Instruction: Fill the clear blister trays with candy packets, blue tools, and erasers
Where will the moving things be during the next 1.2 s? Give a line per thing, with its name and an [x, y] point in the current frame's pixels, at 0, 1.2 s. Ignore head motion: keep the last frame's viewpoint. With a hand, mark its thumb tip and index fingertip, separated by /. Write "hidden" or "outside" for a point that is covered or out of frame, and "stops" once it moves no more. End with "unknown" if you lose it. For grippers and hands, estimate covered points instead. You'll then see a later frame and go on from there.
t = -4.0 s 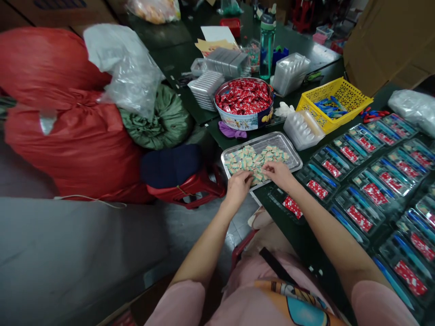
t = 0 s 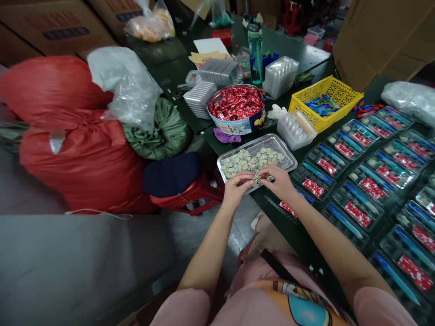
small cream and green eraser: [257, 177] [319, 150]
right hand: [258, 180]/[256, 178] [321, 149]/[320, 149]

